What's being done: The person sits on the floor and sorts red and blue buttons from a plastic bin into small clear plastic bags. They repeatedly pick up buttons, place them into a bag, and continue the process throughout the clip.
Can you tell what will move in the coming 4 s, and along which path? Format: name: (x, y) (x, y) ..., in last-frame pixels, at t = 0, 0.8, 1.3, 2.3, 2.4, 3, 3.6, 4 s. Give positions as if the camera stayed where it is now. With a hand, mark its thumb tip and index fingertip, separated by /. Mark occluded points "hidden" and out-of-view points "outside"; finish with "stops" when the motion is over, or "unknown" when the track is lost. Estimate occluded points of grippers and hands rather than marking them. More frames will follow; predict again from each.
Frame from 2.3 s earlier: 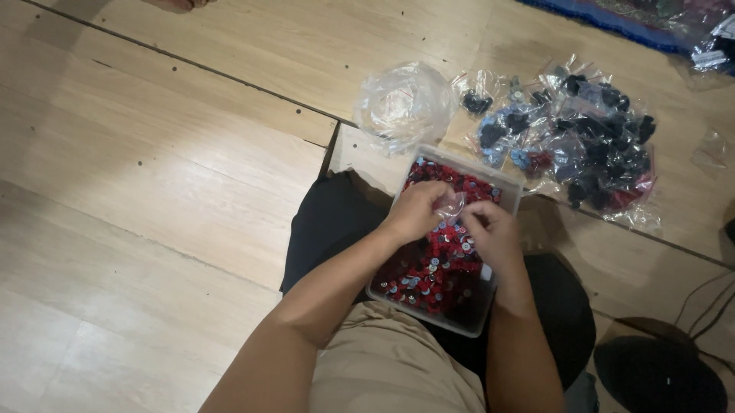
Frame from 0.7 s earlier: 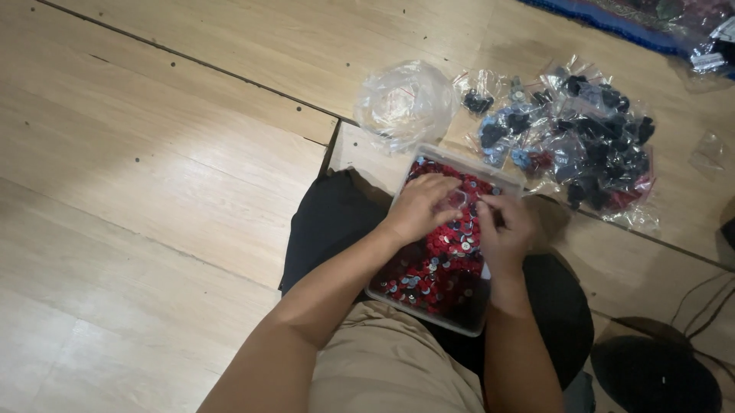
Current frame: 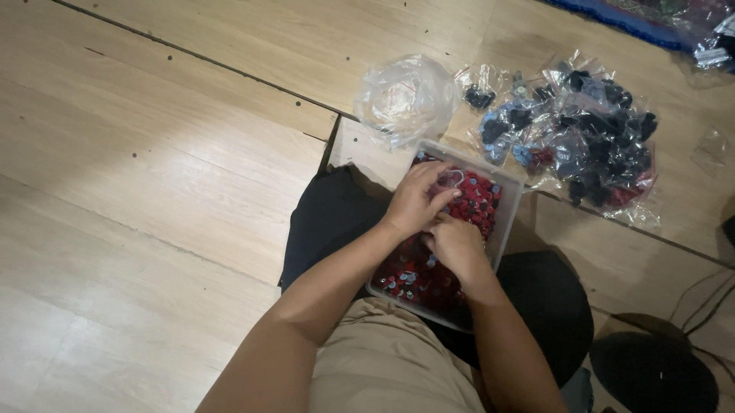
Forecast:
small clear plastic bag: (449, 180) (458, 201) (453, 192) (454, 198) stops
left hand: (458, 193)/(452, 165) (463, 215)/(463, 186) (458, 206)/(459, 179) (460, 213)/(459, 184) stops
right hand: (423, 238)/(432, 235) (479, 198)/(476, 196) (475, 210)/(474, 211) (481, 201)/(481, 199) (484, 200)/(483, 197) (475, 216)/(481, 209) (487, 197)/(487, 196) (483, 202)/(483, 200)

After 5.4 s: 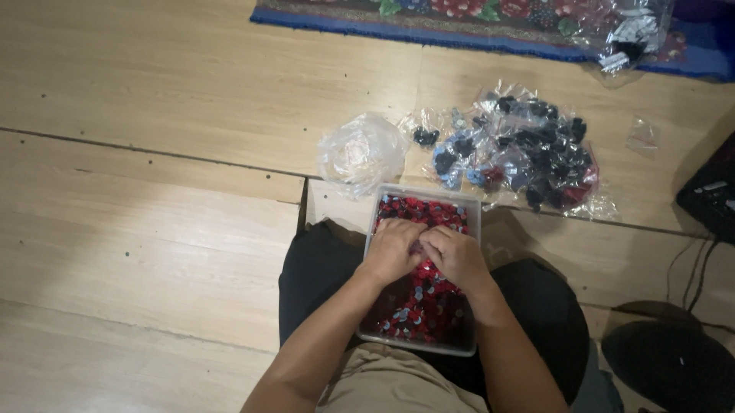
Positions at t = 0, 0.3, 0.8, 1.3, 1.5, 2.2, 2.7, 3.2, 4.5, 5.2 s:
small clear plastic bag: (418, 247) (417, 245) (417, 246) (416, 245) (417, 245) (408, 221) (410, 221) (417, 228) (412, 224) (416, 230)
left hand: (419, 256)/(426, 228) (419, 255)/(426, 228) (419, 255)/(425, 227) (421, 252)/(424, 227) (421, 249)/(423, 227) (416, 226)/(412, 212) (419, 226)/(414, 213) (423, 237)/(419, 218) (423, 231)/(418, 213) (423, 239)/(418, 218)
right hand: (423, 243)/(423, 245) (422, 243)/(420, 243) (423, 242)/(418, 243) (423, 242)/(418, 241) (425, 241)/(415, 239) (441, 237)/(430, 224) (420, 255)/(417, 249) (437, 223)/(436, 222) (432, 236)/(425, 227) (432, 228)/(426, 223)

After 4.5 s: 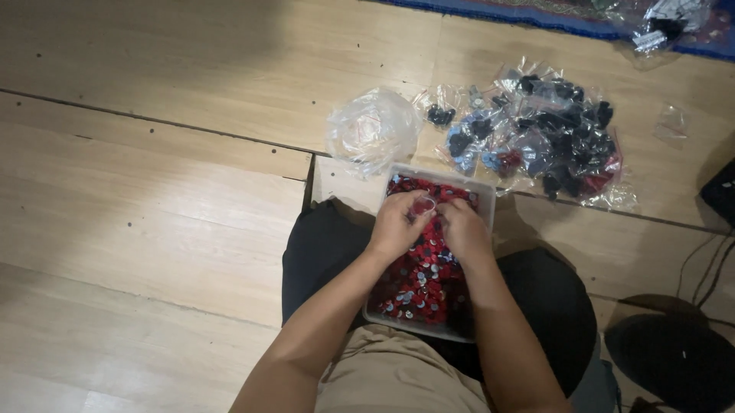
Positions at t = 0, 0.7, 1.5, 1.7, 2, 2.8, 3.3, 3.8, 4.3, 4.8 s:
small clear plastic bag: (423, 206) (426, 212) (426, 211) (415, 199) (414, 199) (411, 197) (414, 198) (420, 204) (417, 199) (422, 204)
left hand: (434, 214)/(430, 196) (433, 223)/(429, 201) (433, 222)/(430, 200) (424, 205)/(419, 188) (425, 205)/(419, 189) (423, 203)/(417, 188) (424, 206)/(418, 189) (428, 213)/(423, 196) (424, 208)/(419, 189) (430, 214)/(426, 195)
right hand: (442, 219)/(435, 210) (443, 211)/(438, 206) (442, 212)/(439, 205) (443, 204)/(438, 197) (432, 228)/(426, 222) (417, 251)/(413, 241) (415, 248)/(410, 240) (448, 208)/(444, 196) (440, 206)/(439, 201) (442, 222)/(440, 216)

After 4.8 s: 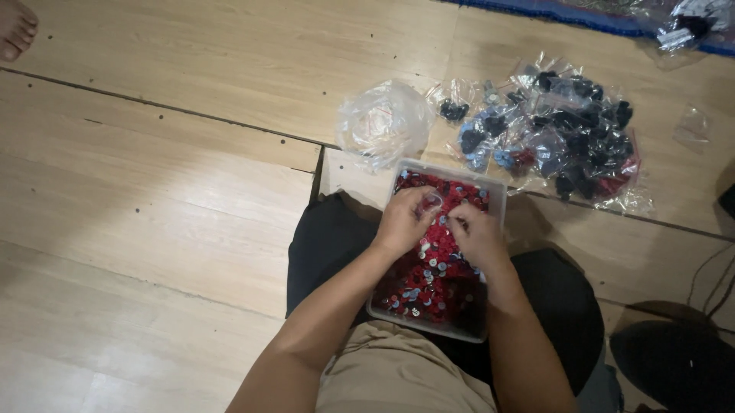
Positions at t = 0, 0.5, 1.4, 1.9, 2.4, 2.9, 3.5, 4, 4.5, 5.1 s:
left hand: (439, 213)/(436, 193) (439, 222)/(442, 202) (431, 207)/(427, 181) (431, 211)/(431, 190) (434, 210)/(432, 192) (436, 221)/(441, 203) (435, 210)/(432, 191) (434, 216)/(439, 198) (432, 213)/(434, 195) (427, 208)/(431, 190)
right hand: (451, 221)/(448, 215) (460, 210)/(458, 204) (431, 243)/(428, 240) (421, 272)/(421, 271) (441, 247)/(440, 240) (454, 213)/(453, 211) (439, 237)/(436, 230) (446, 215)/(444, 212) (449, 229)/(446, 229) (431, 228)/(429, 217)

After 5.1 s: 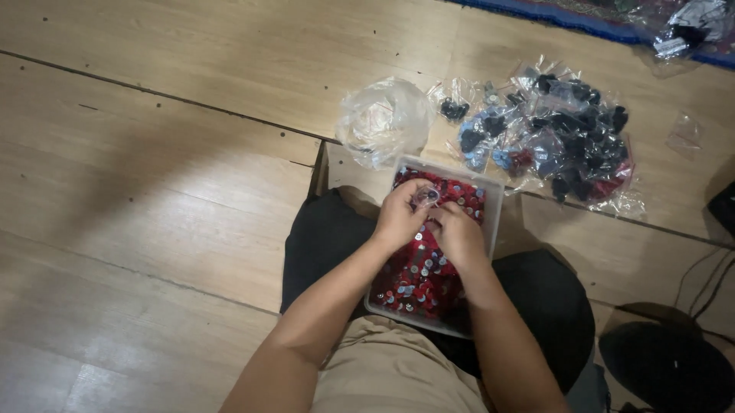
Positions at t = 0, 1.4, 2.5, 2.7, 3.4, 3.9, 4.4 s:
left hand: (427, 204)/(432, 187) (429, 207)/(433, 190) (427, 200)/(426, 184) (427, 204)/(430, 189) (436, 215)/(439, 199) (426, 203)/(428, 188) (426, 202)/(429, 188)
right hand: (430, 225)/(428, 214) (440, 237)/(438, 233) (437, 209)/(429, 206) (436, 237)/(433, 235) (448, 209)/(443, 200) (437, 228)/(434, 216) (425, 242)/(419, 231)

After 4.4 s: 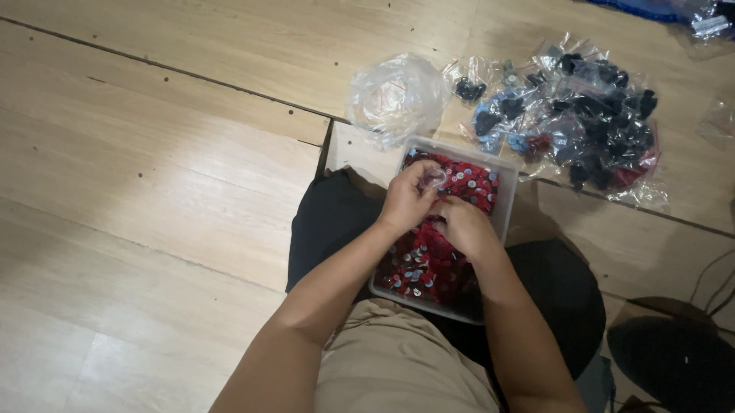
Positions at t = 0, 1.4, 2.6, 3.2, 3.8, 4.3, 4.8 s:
small clear plastic bag: (432, 180) (440, 194) (438, 192) (433, 182) (437, 183) (429, 176) (432, 182)
left hand: (436, 185)/(440, 170) (447, 201)/(452, 185) (444, 202)/(448, 184) (436, 191)/(442, 173) (443, 189)/(447, 175) (437, 183)/(437, 166) (437, 187)/(440, 172)
right hand: (433, 227)/(427, 215) (458, 193)/(448, 187) (467, 192)/(460, 184) (446, 218)/(441, 214) (458, 185)/(456, 180) (435, 219)/(438, 217) (475, 190)/(466, 179)

